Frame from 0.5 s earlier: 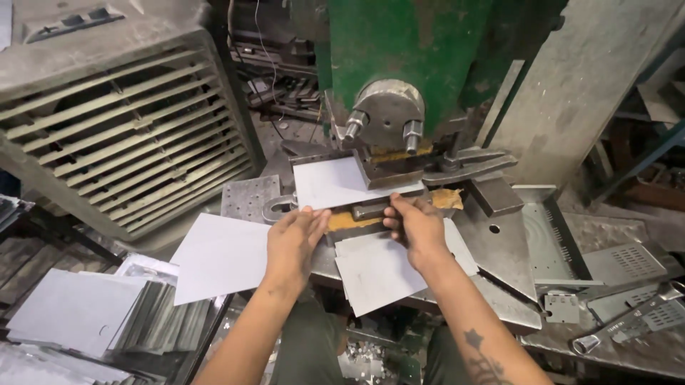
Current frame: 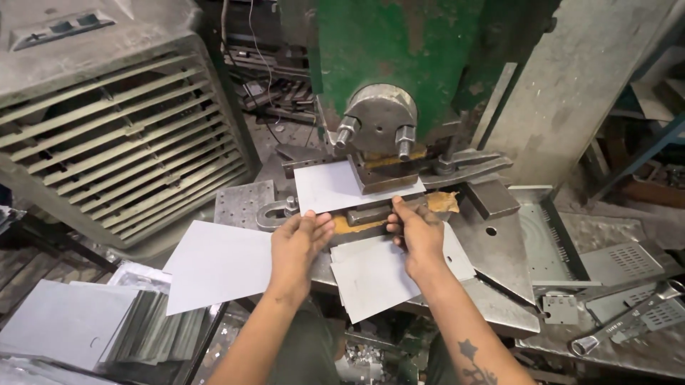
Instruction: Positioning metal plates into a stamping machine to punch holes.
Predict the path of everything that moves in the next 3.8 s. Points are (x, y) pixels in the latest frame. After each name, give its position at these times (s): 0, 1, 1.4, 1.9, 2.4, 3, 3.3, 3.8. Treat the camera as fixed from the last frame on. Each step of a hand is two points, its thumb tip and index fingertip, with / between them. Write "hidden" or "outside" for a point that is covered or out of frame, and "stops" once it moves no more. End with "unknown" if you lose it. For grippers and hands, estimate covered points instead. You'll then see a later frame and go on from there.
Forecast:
gray rectangular metal plate: (352, 185) (399, 259) (397, 265) (393, 269) stops
gray rectangular metal plate: (229, 263) (225, 264) (292, 234) (352, 185) (349, 186) (352, 188) (349, 182) (348, 183)
gray rectangular metal plate: hidden (203, 243) (203, 243) (203, 243) (203, 243) (242, 267) (242, 268) (221, 272)
left hand: (308, 213)/(321, 216) (130, 296)/(152, 309) (206, 268)/(224, 271) (296, 214)/(309, 212) (293, 215)/(302, 214) (184, 296)/(191, 306) (175, 293)/(186, 299) (151, 310)/(160, 310)
right hand: (396, 199)/(398, 211) (438, 272)/(436, 279) (404, 278)/(398, 285) (391, 202)/(390, 207) (391, 200)/(391, 208) (392, 198)/(392, 209) (396, 197)/(394, 200) (384, 192)/(380, 198)

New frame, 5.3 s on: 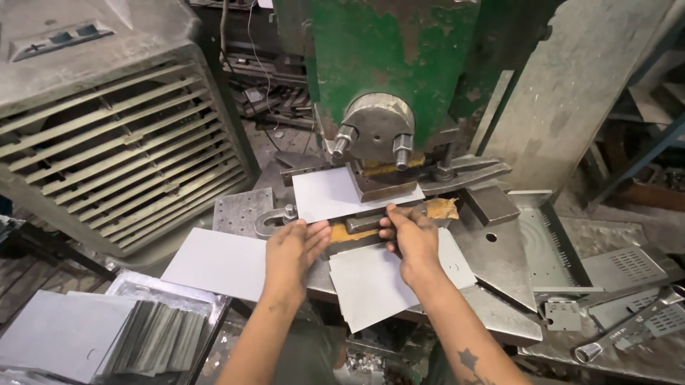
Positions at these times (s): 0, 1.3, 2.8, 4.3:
gray rectangular metal plate: (351, 192) (380, 221) (398, 275) hidden
gray rectangular metal plate: (223, 265) (236, 276) (362, 192) (408, 269)
gray rectangular metal plate: hidden hidden (225, 262) (252, 250)
left hand: (300, 221)/(313, 220) (160, 312)/(169, 316) (274, 229)/(285, 225) (164, 279)/(178, 283)
right hand: (390, 207)/(388, 213) (415, 235)/(413, 241) (392, 205)/(388, 212) (410, 292)/(402, 304)

